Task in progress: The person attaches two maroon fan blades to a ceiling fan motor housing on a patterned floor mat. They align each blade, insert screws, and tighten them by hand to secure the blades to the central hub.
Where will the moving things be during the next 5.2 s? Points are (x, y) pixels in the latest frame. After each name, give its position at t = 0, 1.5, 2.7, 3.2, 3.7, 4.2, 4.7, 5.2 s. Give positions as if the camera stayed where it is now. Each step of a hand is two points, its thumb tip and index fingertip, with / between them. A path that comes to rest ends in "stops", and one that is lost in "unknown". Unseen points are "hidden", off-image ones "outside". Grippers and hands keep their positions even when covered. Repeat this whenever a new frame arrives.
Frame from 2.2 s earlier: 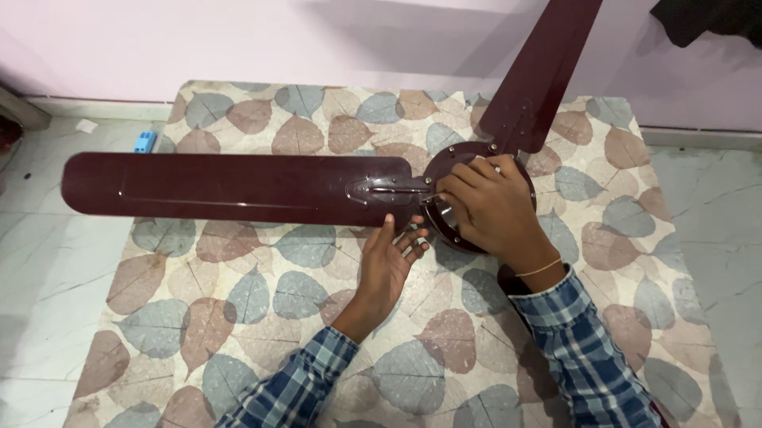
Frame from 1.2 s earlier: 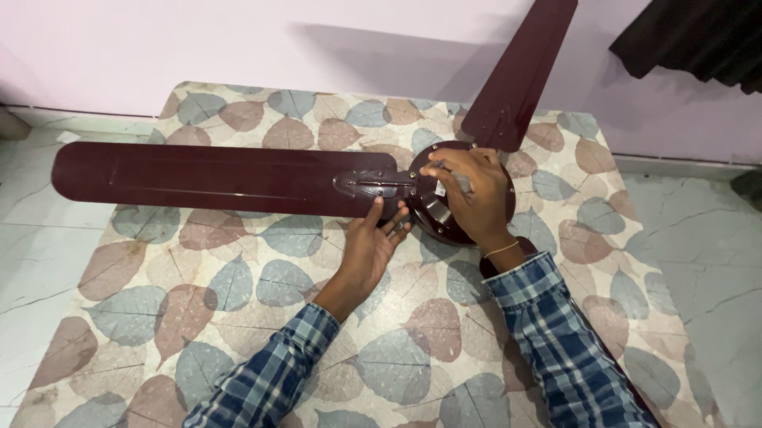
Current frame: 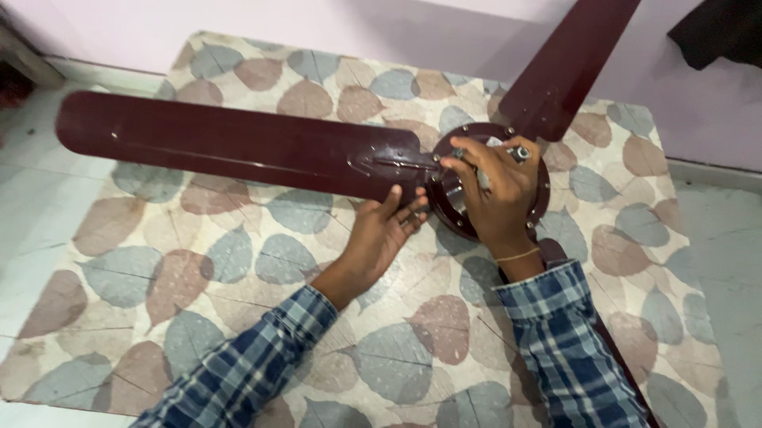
right hand: (447, 156)/(454, 144) (446, 160)/(454, 148) (446, 160)/(449, 154) (461, 156)/(452, 146) (452, 159)/(443, 148) (442, 164)/(441, 151) (438, 162)/(442, 155) (435, 165)/(449, 160)

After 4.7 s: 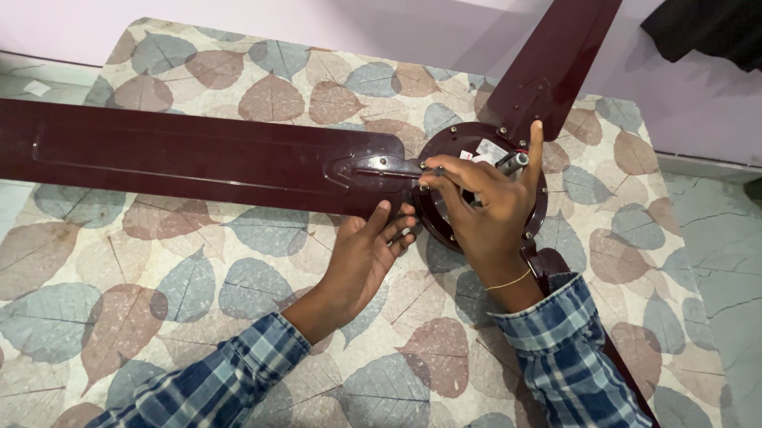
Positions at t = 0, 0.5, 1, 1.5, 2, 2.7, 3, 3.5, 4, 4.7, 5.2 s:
left hand: (385, 203)/(398, 206) (387, 204)/(397, 207) (386, 204)/(389, 213) (386, 204)/(396, 209) (386, 203)/(394, 208) (386, 202)/(385, 216) (386, 202)/(382, 218) (387, 203)/(397, 209) (385, 201)/(395, 209) (386, 203)/(389, 214) (387, 202)/(386, 214)

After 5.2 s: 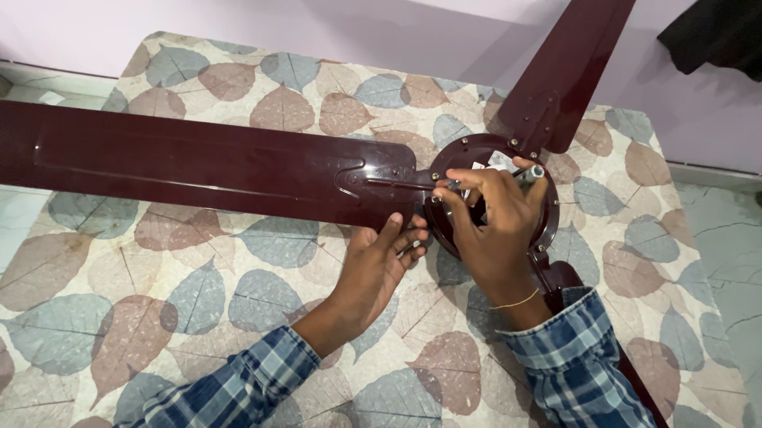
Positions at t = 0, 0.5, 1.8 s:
maroon fan blade: (198, 164) (192, 163) (177, 186)
left hand: (396, 214)/(394, 226) (396, 215)/(405, 220) (385, 210)/(400, 204)
right hand: (438, 187)/(450, 177) (445, 186)/(453, 178) (457, 159)/(472, 141)

